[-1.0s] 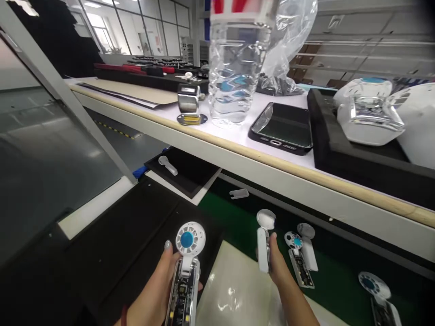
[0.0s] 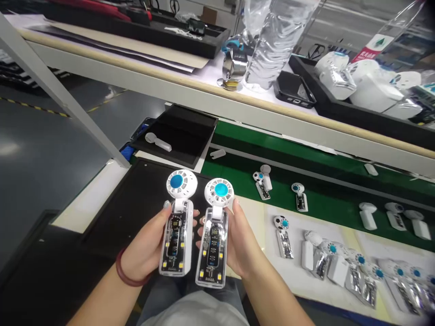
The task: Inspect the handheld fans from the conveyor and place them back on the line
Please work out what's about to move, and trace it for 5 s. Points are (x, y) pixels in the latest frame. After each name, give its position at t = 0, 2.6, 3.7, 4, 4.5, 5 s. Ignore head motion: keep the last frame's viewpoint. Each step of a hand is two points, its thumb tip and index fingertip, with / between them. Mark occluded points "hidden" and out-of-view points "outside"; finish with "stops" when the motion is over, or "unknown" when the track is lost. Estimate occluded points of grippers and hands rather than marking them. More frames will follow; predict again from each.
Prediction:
white handheld fan: (178, 223) (184, 185) stops
white handheld fan: (215, 233) (190, 193) stops
soccer-ball pattern handheld fan: (261, 186) (252, 262) (224, 256) (230, 253) (251, 219) (230, 215)
white handheld fan: (266, 177) (293, 236) (300, 249) (296, 254) (304, 266) (280, 214)
left hand: (177, 205)/(195, 212) (242, 244)/(244, 236) (211, 234)/(235, 241) (213, 233)/(242, 235) (251, 202)/(253, 194) (232, 210)/(229, 198)
right hand: (233, 197)/(205, 206) (276, 228)/(244, 211) (279, 251)/(274, 211) (270, 258)/(271, 213) (283, 254)/(272, 214) (288, 206)/(273, 193)

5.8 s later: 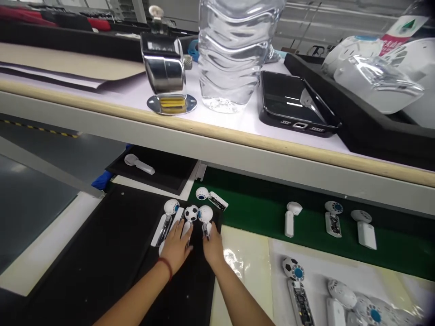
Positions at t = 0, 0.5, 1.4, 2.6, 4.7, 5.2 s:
white handheld fan: (206, 222) (201, 237) stops
white handheld fan: (211, 198) (205, 195) (225, 252) outside (130, 312) (130, 312)
white handheld fan: (292, 218) (292, 218) (292, 218) outside hidden (153, 294)
white handheld fan: (333, 218) (333, 218) (333, 218) (333, 218) (244, 193) (214, 263)
white handheld fan: (365, 228) (365, 228) (365, 228) (365, 228) (365, 228) (261, 198)
left hand: (185, 248)/(191, 229) (165, 245)/(183, 232) (212, 227)/(225, 235) outside unknown
right hand: (209, 235)/(211, 219) (209, 218)/(199, 212) (244, 244)/(234, 241) outside (240, 204)/(244, 203) (253, 205)/(264, 200)

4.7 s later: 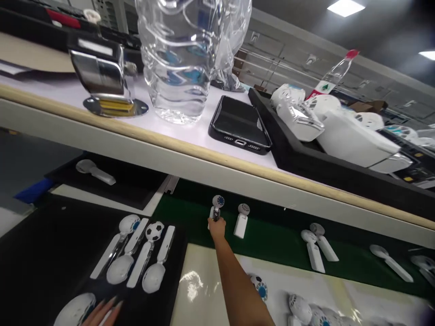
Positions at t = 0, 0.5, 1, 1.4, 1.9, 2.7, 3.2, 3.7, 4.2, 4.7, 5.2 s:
white handheld fan: (216, 210) (176, 298) outside hidden hidden hidden outside outside outside outside outside
white handheld fan: (242, 220) (235, 216) (230, 251) outside hidden outside outside outside outside stops
white handheld fan: (313, 250) (313, 250) (313, 250) (313, 250) (313, 250) (313, 250) (313, 250) (313, 250) (313, 250) (232, 235) (237, 233)
white handheld fan: (324, 242) (324, 242) (324, 242) (324, 242) (324, 242) (324, 242) (324, 242) (324, 242) (324, 242) (250, 227) (246, 222)
right hand: (209, 222)/(214, 220) (223, 223)/(233, 217) (232, 245)/(223, 239) outside outside outside outside outside outside/(181, 300) (229, 230)/(244, 228) (232, 230)/(242, 227)

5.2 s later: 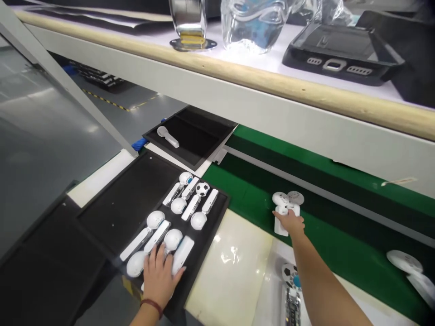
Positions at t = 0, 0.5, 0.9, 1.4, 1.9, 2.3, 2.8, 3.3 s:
white handheld fan: (281, 213) (250, 279) hidden hidden hidden hidden hidden (31, 146)
white handheld fan: (295, 206) (257, 244) hidden hidden (9, 319) (10, 323) (12, 270) (121, 168)
left hand: (179, 264)/(171, 258) (191, 265)/(191, 249) (184, 292)/(200, 266) outside (82, 272)/(101, 246) (52, 271)/(99, 246) (83, 247)/(105, 202) (126, 181)/(137, 173)
right hand: (275, 211)/(287, 212) (239, 253)/(242, 241) outside/(193, 289) outside/(150, 302) (177, 304)/(172, 285) (162, 267)/(150, 263) (176, 234)/(152, 228) (140, 187)/(132, 182)

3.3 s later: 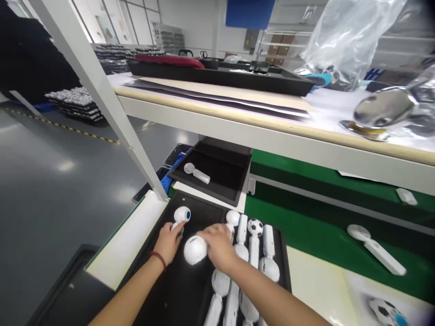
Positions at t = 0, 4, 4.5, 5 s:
white handheld fan: (206, 243) (182, 217) stops
white handheld fan: (178, 223) (175, 208) stops
white handheld fan: (376, 249) (334, 307) outside outside
left hand: (177, 236)/(185, 223) (434, 312)/(392, 285) outside (230, 322)/outside
right hand: (208, 242)/(195, 238) outside/(426, 304) outside outside

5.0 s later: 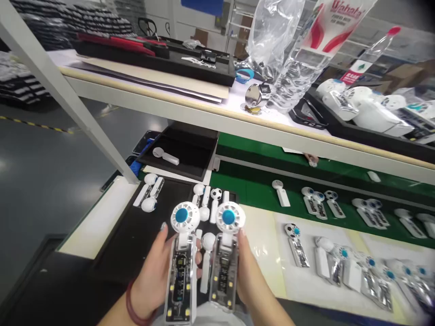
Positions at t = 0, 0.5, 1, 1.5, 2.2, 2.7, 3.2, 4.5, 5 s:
white handheld fan: (182, 262) (164, 221) (169, 190) (165, 189) (165, 193) stops
white handheld fan: (226, 256) (203, 235) (190, 206) (172, 201) stops
white handheld fan: (281, 193) (281, 193) (281, 193) (281, 193) (242, 192) (208, 230) (200, 249) (165, 256) (183, 243)
white handheld fan: (310, 200) (310, 200) (310, 200) (310, 200) (310, 200) (281, 186) (261, 190) (215, 270) (213, 273)
left hand: (175, 227)/(195, 241) (161, 200)/(179, 200) (173, 194)/(172, 193) (165, 194)/(166, 188) (215, 216)/(214, 211) (243, 195)/(238, 197) (242, 208)/(238, 211) (147, 255)/(163, 234) (174, 230)/(194, 236)
right hand: (240, 228)/(218, 235) (215, 196)/(185, 203) (190, 204)/(178, 201) (174, 200)/(168, 198) (251, 193)/(257, 185) (273, 197)/(276, 192) (260, 191)/(261, 190) (233, 240)/(211, 231) (234, 235)/(202, 229)

